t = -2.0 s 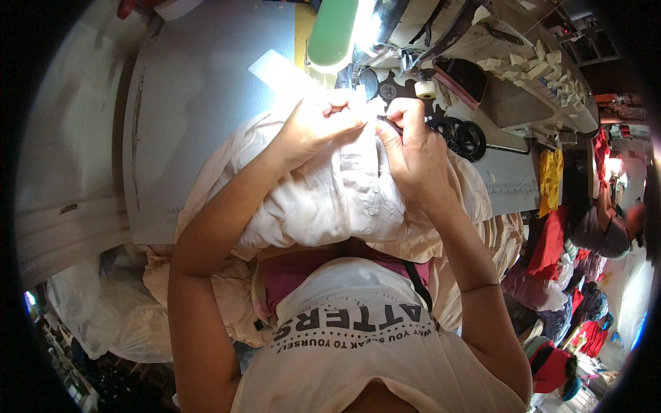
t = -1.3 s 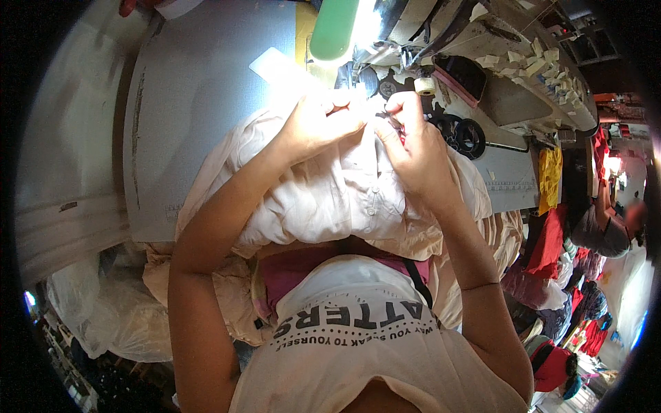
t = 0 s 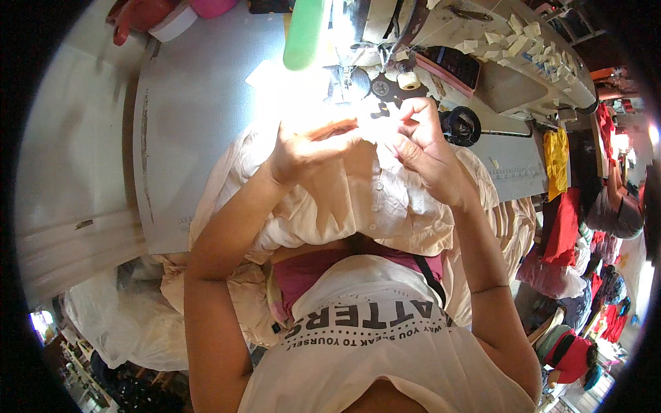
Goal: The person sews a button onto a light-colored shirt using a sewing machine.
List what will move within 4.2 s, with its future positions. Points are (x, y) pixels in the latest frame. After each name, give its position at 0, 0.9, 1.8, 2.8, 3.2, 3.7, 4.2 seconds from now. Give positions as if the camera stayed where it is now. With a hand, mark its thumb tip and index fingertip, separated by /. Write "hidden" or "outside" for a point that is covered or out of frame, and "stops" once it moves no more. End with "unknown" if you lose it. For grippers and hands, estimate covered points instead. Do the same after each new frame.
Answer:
pale peach button-up shirt: (349, 196) (351, 195) (362, 198) (336, 169) (333, 170) (334, 164) (343, 171)
left hand: (348, 137)/(359, 136) (351, 128)/(354, 123) (207, 199)/(197, 192) (219, 107)/(214, 112) (226, 111)/(218, 113) (224, 109)/(215, 111) (223, 106)/(213, 108)
right hand: (395, 131)/(395, 120) (424, 124)/(429, 109) (482, 154)/(482, 151) (440, 101)/(446, 99) (437, 114)/(445, 101) (441, 147)/(444, 142) (435, 170)/(434, 170)

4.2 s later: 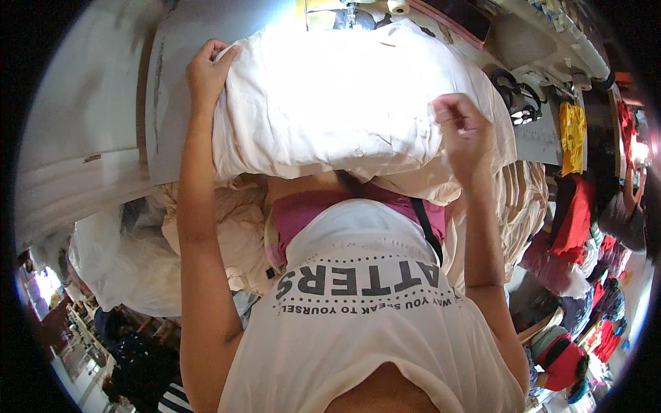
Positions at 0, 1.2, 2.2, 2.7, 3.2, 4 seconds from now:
pale peach button-up shirt: (346, 105) (343, 111) (485, 163) (471, 226) (507, 285) (581, 310)
left hand: (235, 47)/(226, 49) (237, 201)/(229, 196) (324, 202)/(324, 173) (327, 184)/(327, 162) (426, 169)/(429, 156) unknown
right hand: (439, 109)/(438, 110) (493, 155)/(472, 137) unknown

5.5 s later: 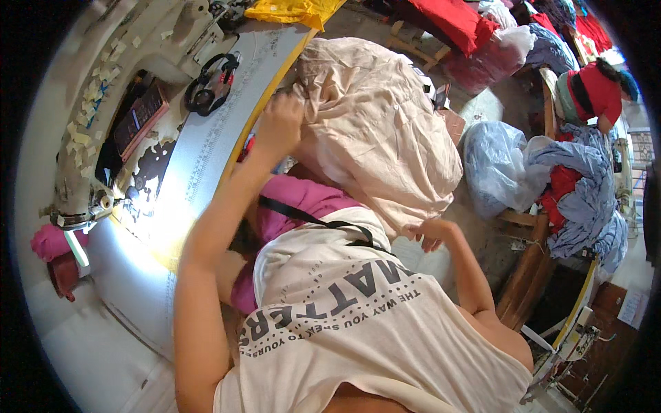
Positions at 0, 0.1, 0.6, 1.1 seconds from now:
left hand: (291, 114)/(290, 100) (300, 136)/(290, 121) (308, 148)/(307, 147) (292, 167)/(291, 160)
right hand: (406, 225)/(413, 231) (412, 219)/(411, 227) (420, 195)/(412, 189) (371, 79)/(368, 72)

